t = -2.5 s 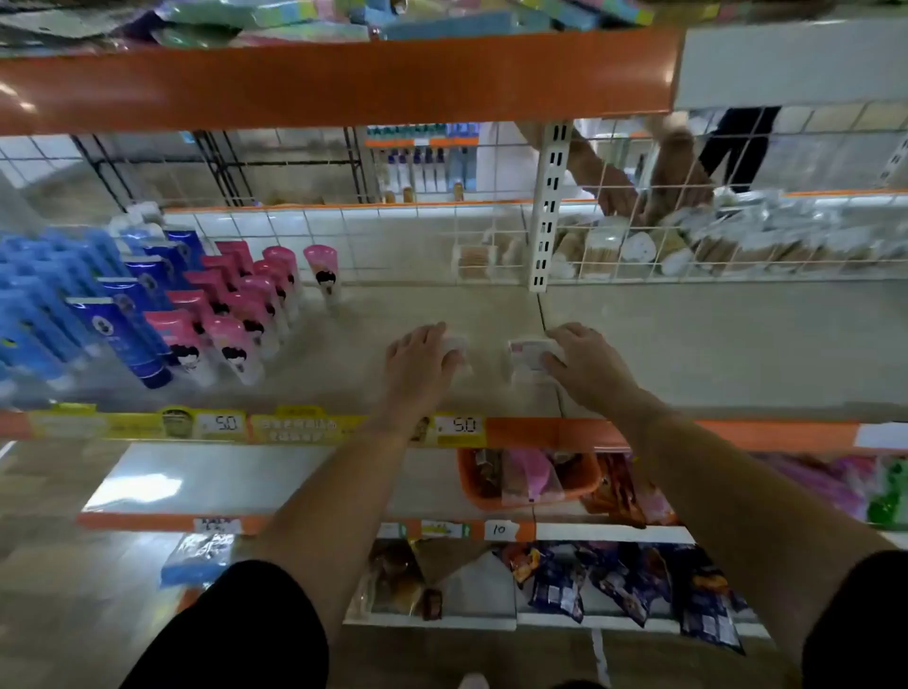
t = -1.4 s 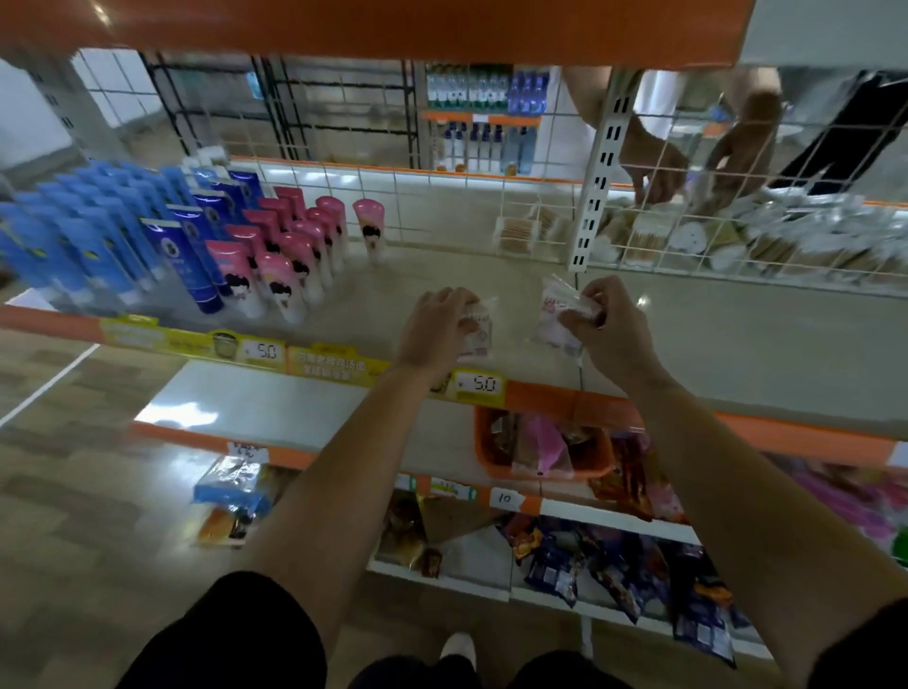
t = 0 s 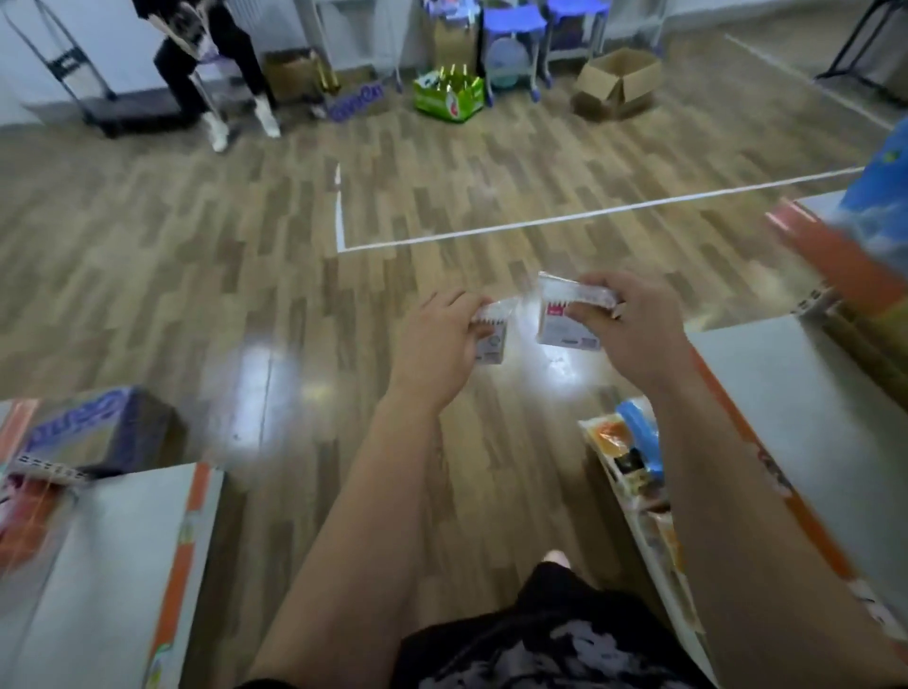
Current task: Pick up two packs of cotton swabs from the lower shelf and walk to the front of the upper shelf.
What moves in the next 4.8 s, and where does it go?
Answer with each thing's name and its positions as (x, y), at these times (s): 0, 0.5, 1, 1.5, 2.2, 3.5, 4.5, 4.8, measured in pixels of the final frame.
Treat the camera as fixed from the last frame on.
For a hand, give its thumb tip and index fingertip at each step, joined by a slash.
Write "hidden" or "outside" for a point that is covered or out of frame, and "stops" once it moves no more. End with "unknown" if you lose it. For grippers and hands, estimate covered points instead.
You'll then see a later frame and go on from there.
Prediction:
cotton swab pack with white and pink label: (491, 331) (426, 186) (309, 164) (163, 131) (53, 95) outside outside outside
cotton swab pack with white and pink label: (570, 313) (465, 170) (344, 144) (196, 109) (84, 77) outside outside outside
left hand: (478, 321)/(480, 303) (416, 181)/(416, 176) (289, 161)/(288, 153) (152, 133)/(148, 125) (40, 97)/(31, 92) outside outside outside
right hand: (563, 303)/(568, 281) (461, 169)/(464, 152) (336, 135)/(328, 124) (190, 100)/(186, 96) (75, 71)/(71, 68) outside outside outside

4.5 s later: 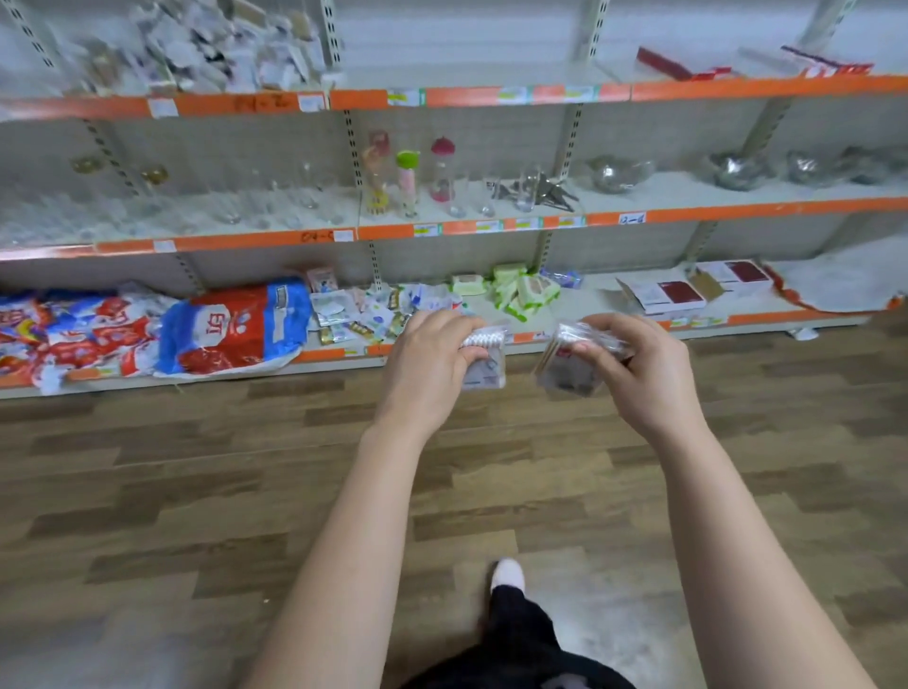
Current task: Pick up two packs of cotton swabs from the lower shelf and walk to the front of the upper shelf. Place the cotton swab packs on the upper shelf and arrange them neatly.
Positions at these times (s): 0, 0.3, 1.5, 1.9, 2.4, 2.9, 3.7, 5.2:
cotton swab pack with white and pink label: (484, 358) (485, 234) (398, 50) (402, 53) (401, 46) (402, 46) (395, 32) hidden
cotton swab pack with white and pink label: (573, 361) (558, 233) (442, 53) (441, 50) (432, 45) (430, 49) (401, 54) (402, 51)
left hand: (473, 341)/(477, 319) (479, 217)/(483, 200) (396, 45)/(393, 37) (401, 54)/(396, 44) (399, 48)/(394, 39) (401, 46)/(391, 35) (378, 63)/(375, 68) (267, 16)/(266, 21)
right hand: (578, 340)/(581, 328) (557, 211)/(562, 202) (443, 42)/(443, 34) (441, 40)/(442, 33) (431, 36)/(432, 31) (429, 42)/(429, 36) (404, 46)/(404, 38) (302, 41)/(301, 36)

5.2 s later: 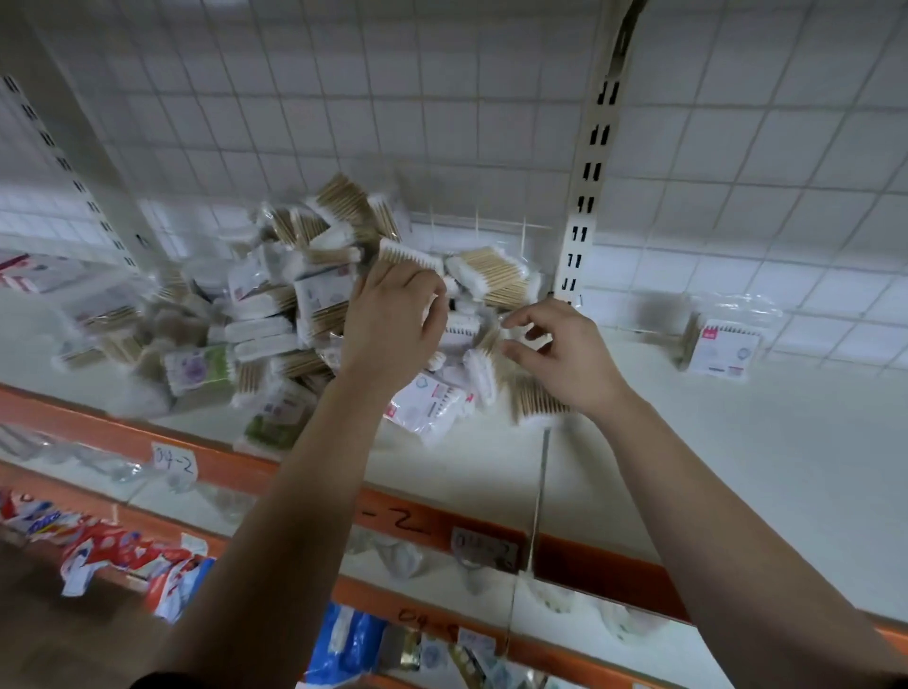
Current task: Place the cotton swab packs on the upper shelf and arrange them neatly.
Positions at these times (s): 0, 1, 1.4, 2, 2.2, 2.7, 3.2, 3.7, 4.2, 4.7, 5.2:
cotton swab pack with white and pink label: (488, 364) (522, 349) (536, 371) (560, 375) (596, 371) (755, 392) (741, 372) (737, 359) (751, 346) (751, 346) hidden
cotton swab pack with white and pink label: (428, 405) (428, 405) (428, 402) (445, 403) (479, 376) (636, 368) (672, 396) (674, 395) (734, 393) (744, 387) (740, 376)
left hand: (435, 298)/(431, 299) (442, 348)/(444, 343) (423, 398)/(408, 378) (453, 403)/(413, 364) (478, 374)/(456, 335) (642, 373)/(630, 342) (673, 403)/(667, 370) (674, 394)/(661, 368) (733, 386)/(717, 359) (742, 387)/(735, 353) (721, 371)/(723, 342)
right hand: (500, 346)/(502, 329) (529, 354)/(536, 322) (546, 363)/(553, 339) (565, 376)/(581, 344) (603, 371)/(627, 342) (753, 378)/(766, 354) (745, 370)/(745, 343) (737, 350)/(750, 324) (816, 400)/(804, 374) (817, 407)/(804, 402) (816, 404)/(796, 397)

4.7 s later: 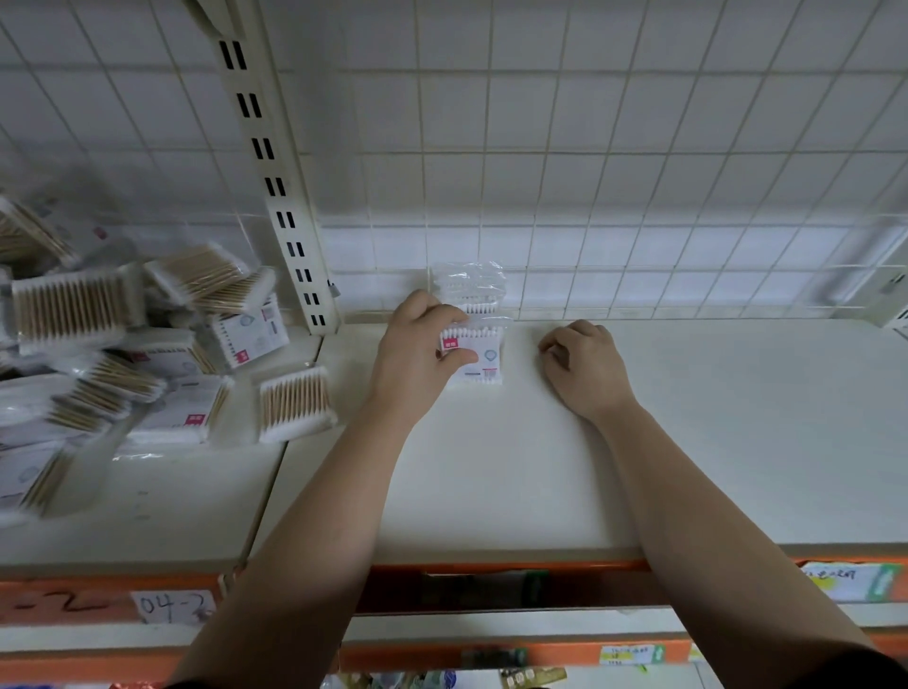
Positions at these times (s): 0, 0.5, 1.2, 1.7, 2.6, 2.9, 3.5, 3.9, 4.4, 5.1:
cotton swab pack with white and pink label: (295, 403) (295, 403) (295, 403) (295, 403) (292, 404) (291, 406) (307, 394) (310, 378) (311, 379) (435, 385)
cotton swab pack with white and pink label: (180, 411) (180, 411) (180, 411) (180, 411) (180, 411) (180, 411) (183, 405) (187, 409) (181, 411) (287, 382)
left hand: (473, 354)/(463, 321) (459, 340)/(455, 312) (419, 316)/(414, 288) (230, 364)/(233, 347) (176, 429)/(191, 409) (169, 428)/(184, 408) (185, 423)/(174, 421) (208, 427)/(182, 419) (197, 436)/(176, 401) (286, 380)/(289, 346)
right hand: (554, 357)/(546, 354) (554, 354)/(540, 350) (527, 304)/(512, 289) (323, 357)/(306, 344) (278, 422)/(295, 367) (280, 409)/(295, 372) (297, 385)/(309, 374) (312, 378)/(318, 313) (319, 371)/(321, 317) (438, 381)/(444, 359)

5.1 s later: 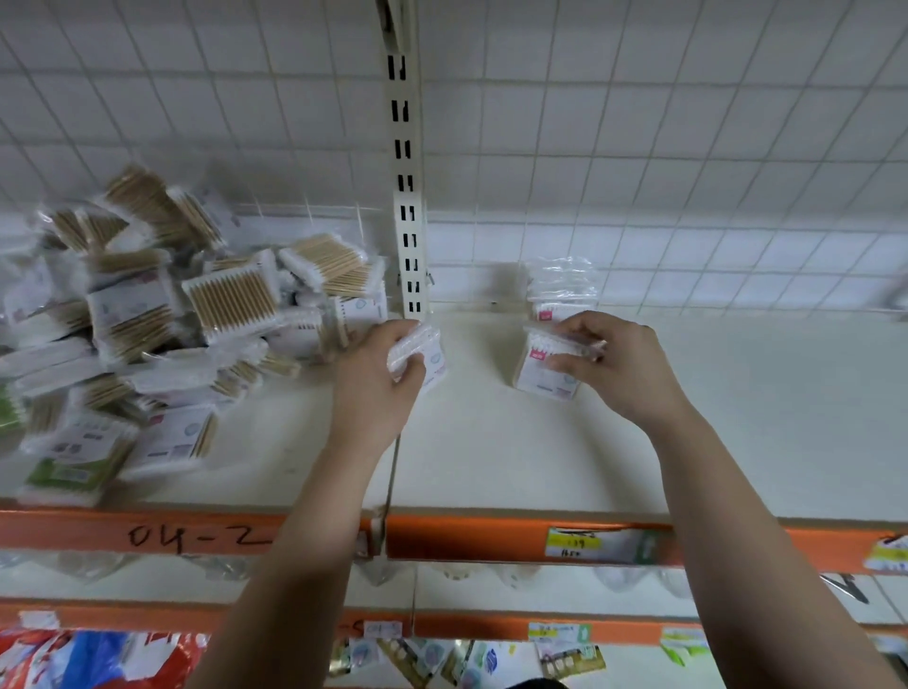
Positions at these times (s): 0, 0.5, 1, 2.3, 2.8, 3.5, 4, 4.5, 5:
cotton swab pack with white and pink label: (550, 364) (575, 350) (568, 342) (579, 328) hidden hidden hidden hidden hidden
cotton swab pack with white and pink label: (420, 357) (430, 354) (444, 353) (569, 371) (566, 364) (573, 359) stops
left hand: (416, 355)/(416, 326) (432, 346)/(420, 325) (442, 348)/(429, 325) (573, 360)/(565, 336) (573, 348)/(552, 313) (391, 359)/(382, 340) (161, 402)/(162, 379) (79, 424)/(82, 393) (96, 430)/(99, 401)
right hand: (550, 361)/(558, 341) (575, 348)/(581, 326) (567, 329)/(564, 309) (629, 358)/(625, 353) (637, 356)/(627, 350) (444, 311)/(431, 299) (243, 371)/(233, 359) (179, 404)/(175, 367) (172, 384)/(184, 363)

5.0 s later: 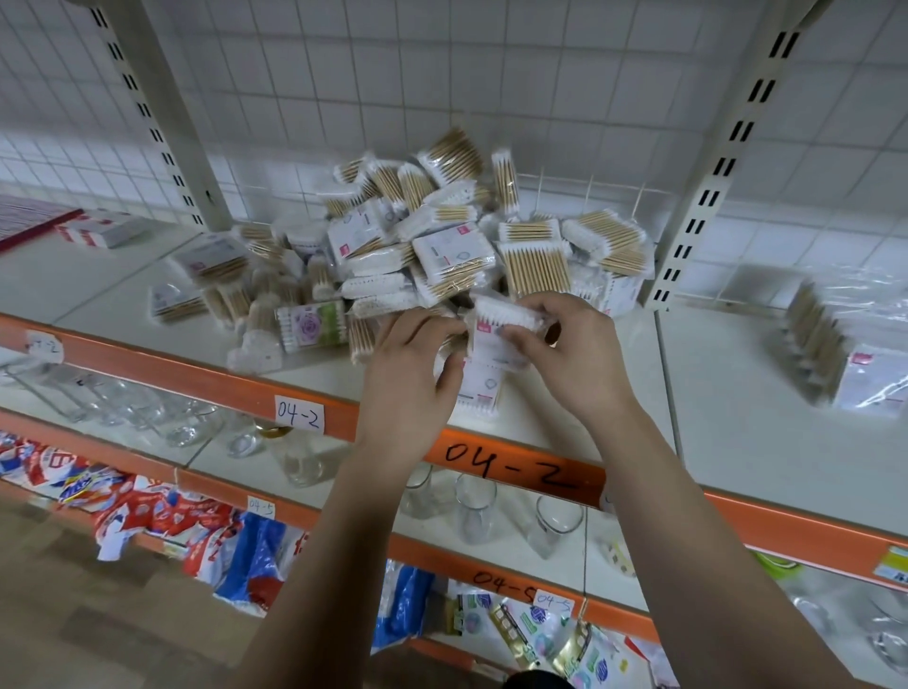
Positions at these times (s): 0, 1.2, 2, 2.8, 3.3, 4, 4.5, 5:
cotton swab pack with white and pink label: (504, 330) (617, 366) (724, 377) outside (899, 395) outside outside hidden
cotton swab pack with white and pink label: (451, 345) (543, 318) (642, 316) (815, 398) (824, 407) outside outside outside
left hand: (451, 353)/(458, 328) (545, 351)/(531, 326) (640, 326)/(628, 297) (817, 379)/(789, 359) (821, 389)/(798, 369) outside outside/(904, 382) (900, 391)/(867, 352)
right hand: (509, 325)/(513, 309) (622, 351)/(627, 340) (731, 367)/(739, 350) outside (903, 377)/outside outside outside outside

